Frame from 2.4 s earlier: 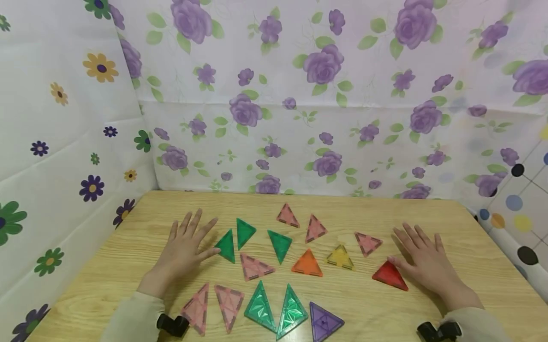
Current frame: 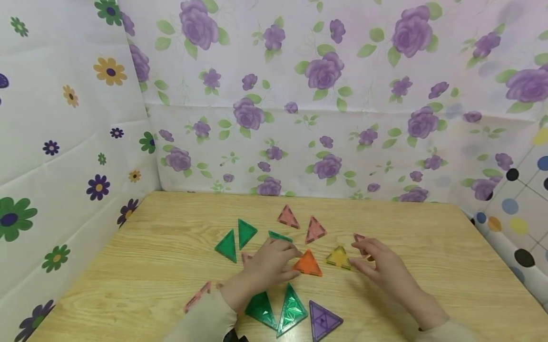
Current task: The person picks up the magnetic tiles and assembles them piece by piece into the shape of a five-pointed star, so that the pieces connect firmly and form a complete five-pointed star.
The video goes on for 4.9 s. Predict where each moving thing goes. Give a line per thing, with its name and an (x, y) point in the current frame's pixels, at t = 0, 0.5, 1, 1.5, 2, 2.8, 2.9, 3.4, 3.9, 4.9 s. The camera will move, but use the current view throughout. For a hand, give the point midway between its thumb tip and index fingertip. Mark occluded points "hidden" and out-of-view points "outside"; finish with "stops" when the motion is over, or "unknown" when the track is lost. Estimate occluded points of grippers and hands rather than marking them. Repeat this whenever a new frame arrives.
orange triangle tile: (308, 265) (308, 265) (310, 265) (311, 269) (314, 273) (316, 274) (316, 274) (317, 275) (317, 275) (313, 271)
yellow triangle tile: (339, 258) (339, 257) (336, 259) (336, 263) (330, 268) (328, 269) (329, 268) (331, 271) (330, 270) (326, 265)
pink equilateral triangle tile: (360, 239) (360, 239) (360, 239) (360, 239) (360, 239) (360, 239) (360, 239) (360, 239) (362, 244) (358, 251)
left hand: (298, 262) (302, 263) (301, 264) (302, 268) (305, 271) stops
right hand: (346, 250) (336, 253) (333, 258) (330, 263) (322, 268) (320, 268) (320, 268) (338, 253) (355, 247) (348, 256)

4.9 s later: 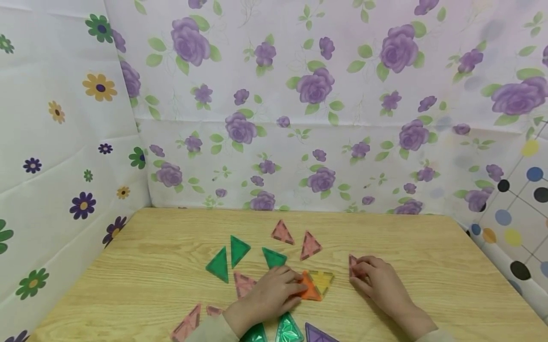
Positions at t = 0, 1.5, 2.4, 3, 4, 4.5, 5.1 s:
pink equilateral triangle tile: (355, 266) (337, 280) stops
purple triangle tile: (317, 335) (317, 335) (319, 334) (320, 333) (315, 319) (314, 315) (318, 312)
left hand: (302, 290) (306, 291) (311, 306) (311, 302) (309, 295) stops
right hand: (345, 271) (331, 286) (326, 284) (323, 295) (322, 289) (322, 287) (325, 281)

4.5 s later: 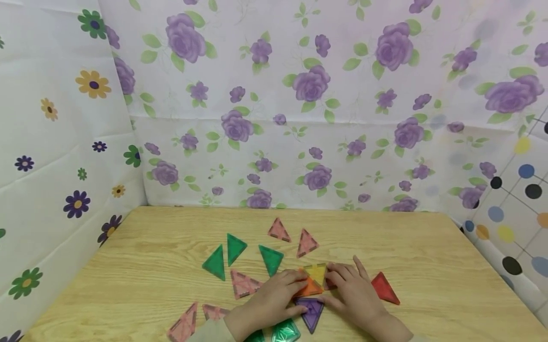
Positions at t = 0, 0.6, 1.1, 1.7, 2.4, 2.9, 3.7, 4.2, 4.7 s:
red triangle tile: (384, 290) (384, 290) (377, 285) (374, 292) (354, 300) (348, 300) stops
right hand: (318, 284) (322, 278) (362, 273) (362, 289) (343, 296) (337, 296) (337, 292) (334, 283) (335, 287)

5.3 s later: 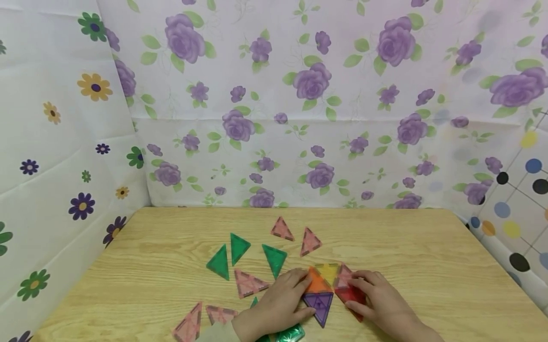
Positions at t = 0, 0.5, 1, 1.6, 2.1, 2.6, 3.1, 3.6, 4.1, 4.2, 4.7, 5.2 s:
red triangle tile: (352, 299) (354, 307) (340, 296) stops
pink equilateral triangle tile: (282, 229) (282, 229) (282, 229) (282, 229) (281, 229) (284, 230) (285, 236) (293, 239) stops
left hand: (311, 288) (311, 285) (292, 268) (274, 249) (279, 229) (284, 233) (286, 241) (291, 244) (287, 239) (286, 236) (278, 244) (268, 261)
right hand: (341, 289) (342, 287) (333, 280) (319, 250) (304, 236) (299, 244) (302, 241) (298, 242) (299, 242) (298, 238) (294, 242) (291, 249)

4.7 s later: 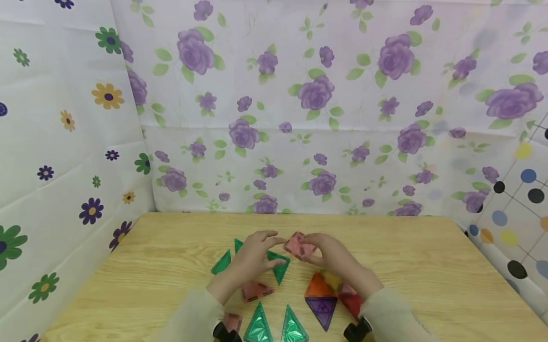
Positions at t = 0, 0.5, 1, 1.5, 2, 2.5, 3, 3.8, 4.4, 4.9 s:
pink right triangle tile: (255, 291) (255, 291) (255, 291) (257, 288) (262, 285) (269, 277) stops
left hand: (282, 249) (273, 266) (260, 277) (253, 287) (257, 281) (263, 275) (263, 275) (263, 285) (264, 306) (266, 320)
right hand: (297, 247) (295, 254) (285, 261) (279, 266) (279, 269) (278, 271) (279, 272) (289, 275) (297, 297) (291, 319)

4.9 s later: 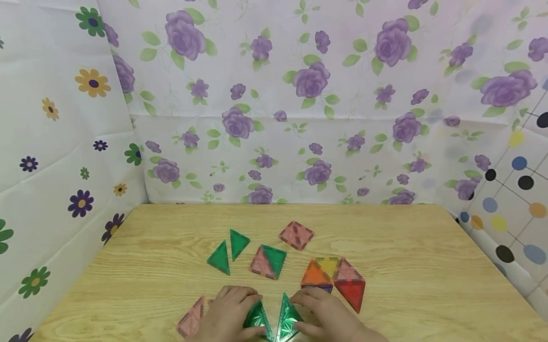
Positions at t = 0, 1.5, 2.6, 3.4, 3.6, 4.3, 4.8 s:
tall shiny green triangle tile: (258, 320) (270, 321) (269, 316) stops
left hand: (263, 309) (274, 318) (259, 296) (236, 256) (233, 252) (224, 254) (225, 256)
right hand: (287, 308) (282, 311) (287, 308) (273, 269) (267, 252) (243, 236) (239, 246)

